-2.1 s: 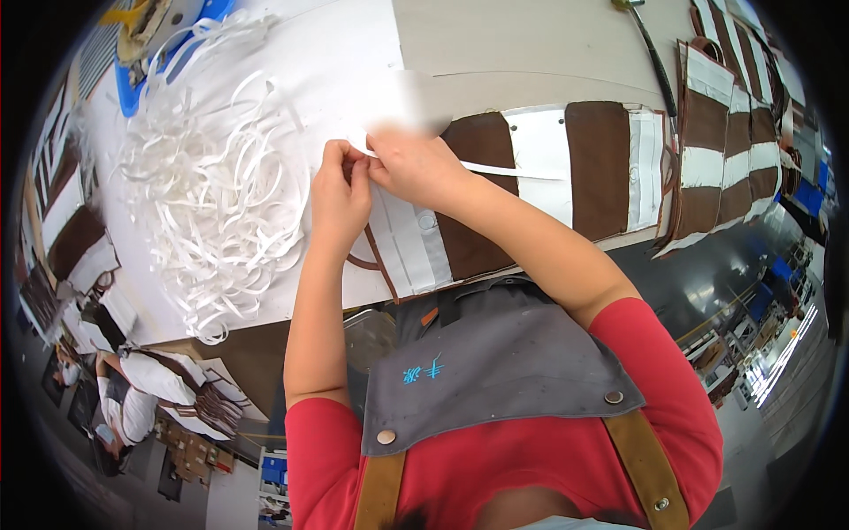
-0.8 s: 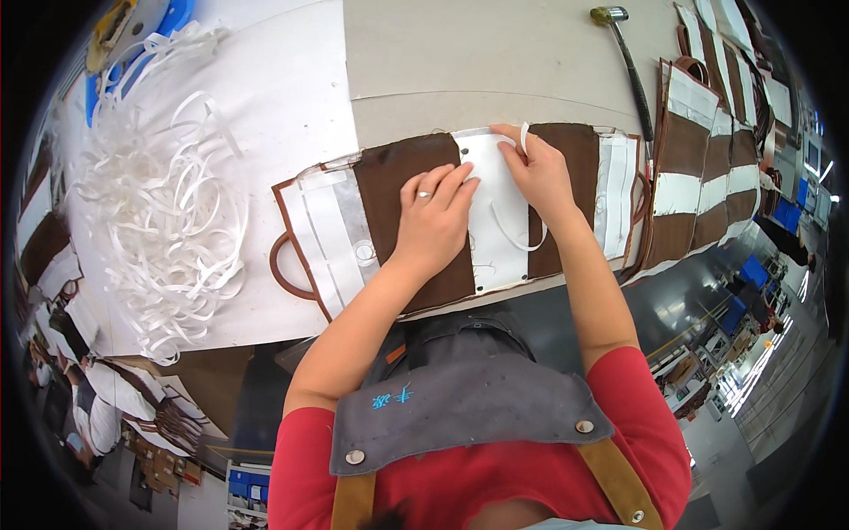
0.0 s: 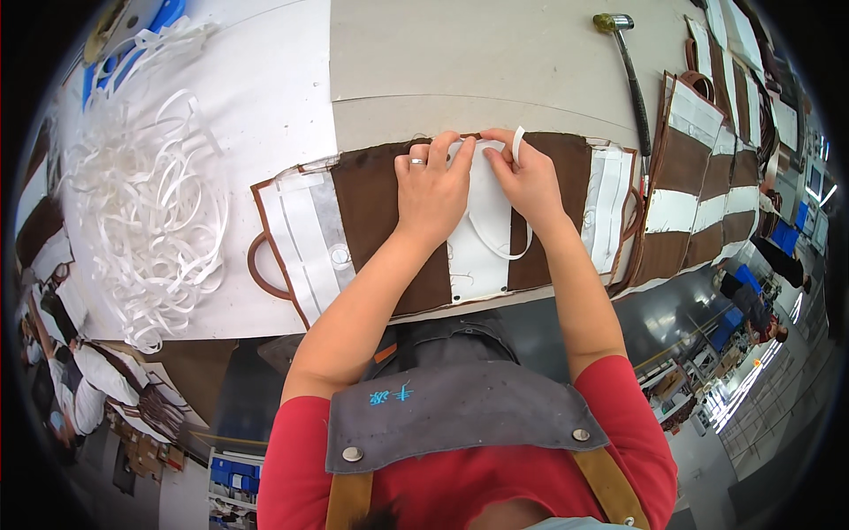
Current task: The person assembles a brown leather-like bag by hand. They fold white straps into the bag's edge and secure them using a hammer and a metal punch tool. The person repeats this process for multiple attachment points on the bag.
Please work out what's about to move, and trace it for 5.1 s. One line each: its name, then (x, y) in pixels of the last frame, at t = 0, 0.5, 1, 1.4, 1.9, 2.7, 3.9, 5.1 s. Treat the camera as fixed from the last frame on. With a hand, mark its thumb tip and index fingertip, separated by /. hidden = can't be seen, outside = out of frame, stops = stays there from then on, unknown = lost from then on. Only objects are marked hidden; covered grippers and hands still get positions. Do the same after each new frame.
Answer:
brown and white bag panel: (470, 225) (469, 227) (470, 227) (468, 226) (469, 227) (452, 223) stops
thin white strap: (507, 257) (505, 256) (507, 254) (506, 254) (507, 254) (530, 240) (397, 235) (391, 234)
left hand: (459, 163)/(469, 140) (460, 164)/(466, 147) (462, 161)/(464, 149) (463, 165)/(471, 141) (474, 169)/(477, 134) (396, 151)/(384, 115) (319, 211)/(301, 185) (267, 173)/(264, 165)
right hand: (489, 152)/(486, 134) (488, 156)/(486, 149) (493, 156)/(490, 148) (493, 157)/(482, 130) (500, 152)/(498, 126) (592, 122)/(561, 104) (318, 163)/(337, 163) (316, 181)/(327, 175)

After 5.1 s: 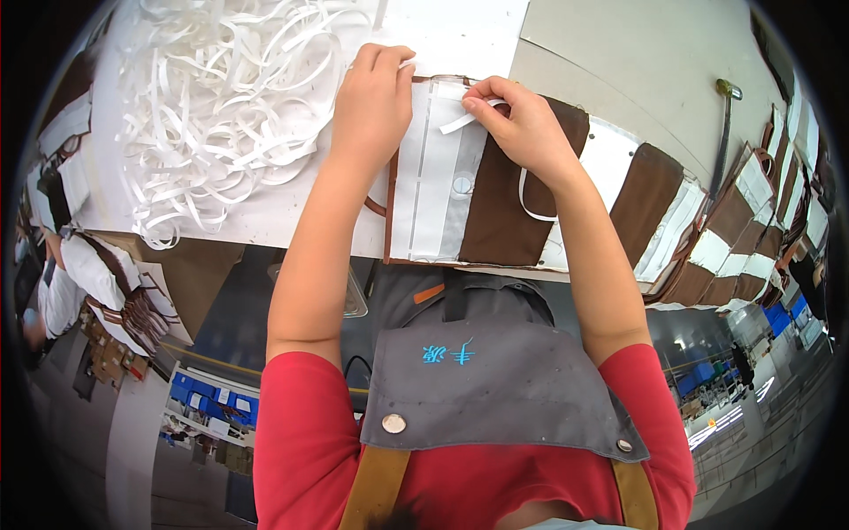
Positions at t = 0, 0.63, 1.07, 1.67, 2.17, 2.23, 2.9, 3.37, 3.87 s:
thin white strap: (523, 183) (504, 95) (499, 101) (504, 99) (503, 99) (503, 100) (500, 99) (532, 115) (539, 114)
left hand: (410, 72)/(410, 63) (442, 130)/(444, 112) (446, 134)/(450, 116) (445, 136)/(453, 119) (446, 136)/(454, 118) (446, 137)/(454, 117) (430, 127)/(443, 108) (438, 129)/(447, 102) (455, 133)/(470, 99)
right hand: (466, 102)/(470, 102) (482, 79)/(487, 74) (477, 84)/(483, 77) (484, 82)/(487, 76) (483, 82)/(486, 76) (483, 84)/(486, 76) (478, 83)/(481, 76) (527, 112)/(531, 113) (525, 102)/(531, 107)

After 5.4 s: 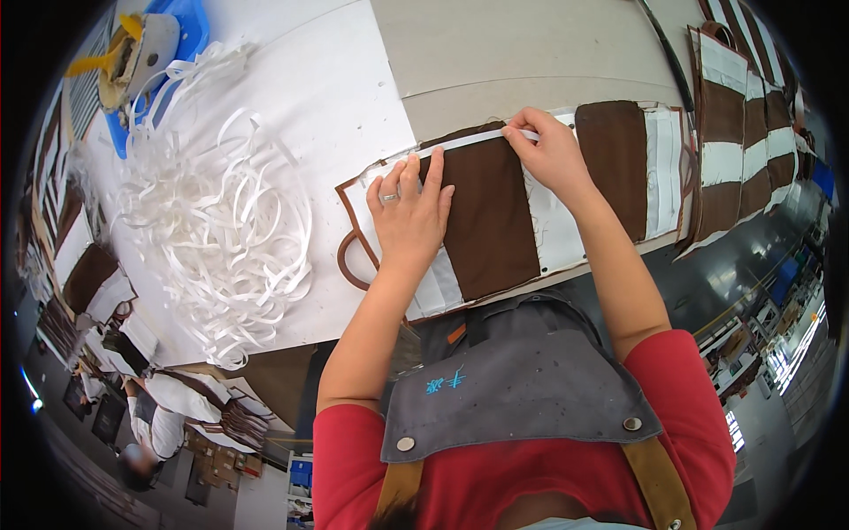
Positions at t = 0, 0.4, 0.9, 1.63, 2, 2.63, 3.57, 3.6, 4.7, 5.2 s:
left hand: (448, 189)/(437, 154) (493, 187)/(484, 146) (495, 175)/(495, 134) (558, 186)/(555, 140) (556, 183)/(553, 142) (561, 170)/(557, 127) (580, 173)/(582, 130) (571, 173)/(572, 130) (412, 178)/(387, 154) (263, 167)/(241, 156)
right hand: (506, 129)/(511, 130) (513, 135)/(515, 132) (564, 121)/(567, 119) (559, 123)/(566, 121) (570, 122)/(570, 119) (592, 115)/(594, 115) (599, 142)/(593, 115) (599, 142)/(592, 115) (461, 149)/(439, 132) (288, 114)/(296, 120)

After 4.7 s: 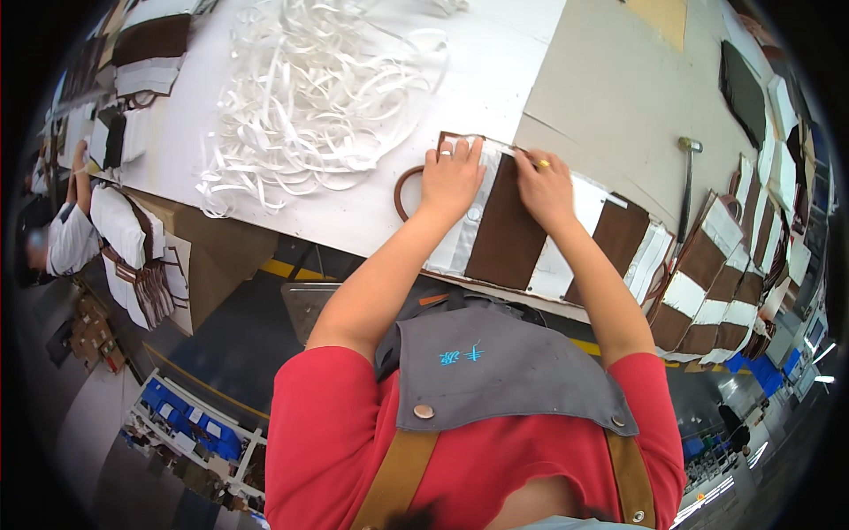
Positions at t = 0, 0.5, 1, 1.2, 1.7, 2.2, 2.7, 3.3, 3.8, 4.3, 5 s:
thin white strap: hidden (421, 116) (752, 246) (738, 286) (646, 311) (619, 263) (629, 266) (634, 259) (632, 259) (633, 260) (645, 262)
left hand: (480, 169)/(479, 141) (401, 78)/(393, 58) (310, 72)/(295, 51) (344, 66)/(332, 54) (580, 215)/(579, 207) (598, 238)/(610, 219) (598, 241)/(610, 223) (600, 244)/(613, 216) (610, 242)/(626, 215) (616, 257)/(632, 229) (626, 260)/(641, 228)
right hand: (524, 173)/(520, 152) (457, 64)/(452, 72) (755, 295)/(752, 289) (731, 312)/(728, 316) (703, 332)/(688, 316) (628, 213)/(625, 215) (630, 211)/(626, 215) (647, 226)/(645, 226) (644, 222)/(643, 224) (647, 237)/(649, 232) (662, 235)/(658, 236)

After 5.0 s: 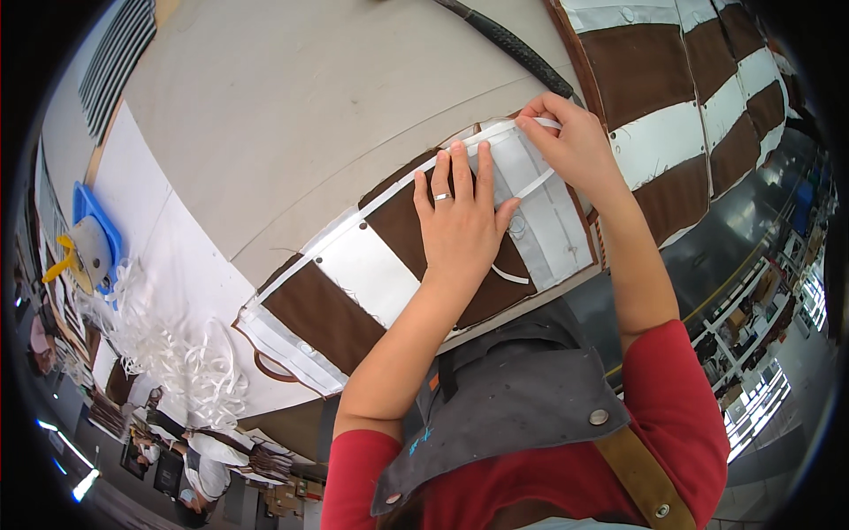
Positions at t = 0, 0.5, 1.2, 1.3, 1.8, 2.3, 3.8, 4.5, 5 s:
thin white strap: (537, 183) (533, 181) (534, 181) (533, 181) (519, 214) (557, 152) (476, 229) (530, 274) (530, 274)
red-handled thread snips: (585, 126) (585, 126) (585, 126) (585, 126) (585, 126) (584, 124) (521, 144) (609, 138) (609, 138)
left hand: (511, 200)/(482, 147) (511, 188)/(484, 138) (516, 194)/(491, 143) (516, 194)/(487, 141) (508, 181)/(487, 133) (514, 161)/(517, 122) (493, 151)/(495, 138) (502, 186)/(498, 146) (511, 182)/(512, 142)
right hand: (523, 120)/(527, 120) (516, 119)/(521, 118) (520, 121)/(524, 120) (518, 119)/(522, 118) (520, 176)/(519, 162) (578, 128)/(587, 121) (517, 152)/(529, 136) (507, 105)/(506, 102) (514, 114)/(517, 106)

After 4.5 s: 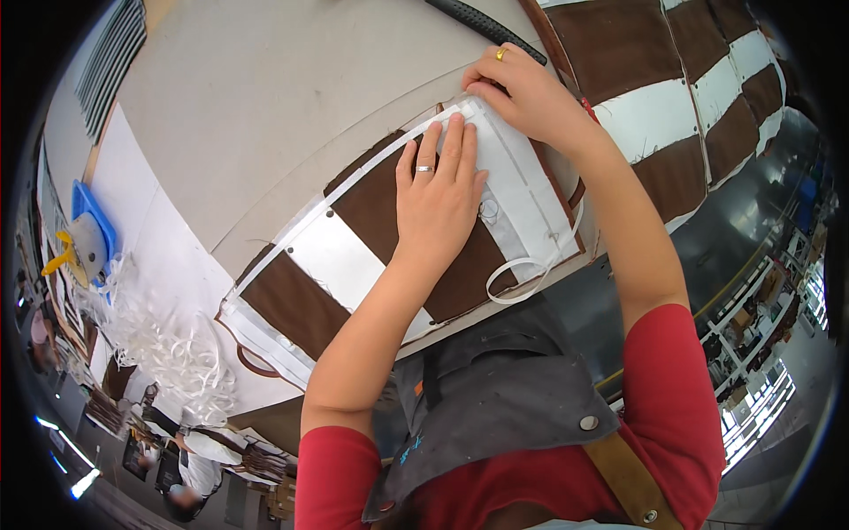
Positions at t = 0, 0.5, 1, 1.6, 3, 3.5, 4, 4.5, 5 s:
left hand: (476, 172)/(469, 130) (487, 168)/(483, 126) (443, 126)/(429, 101) (446, 115)/(465, 105) (456, 172)/(466, 137) (465, 183)/(466, 152) (448, 180)/(435, 140) (461, 166)/(448, 121) (458, 156)/(453, 112)
right hand: (475, 87)/(476, 84) (485, 96)/(487, 88) (487, 96)/(480, 82) (498, 103)/(485, 92) (479, 117)/(465, 105) (445, 126)/(443, 114) (459, 113)/(462, 105) (489, 115)/(492, 103) (491, 115)/(482, 99)

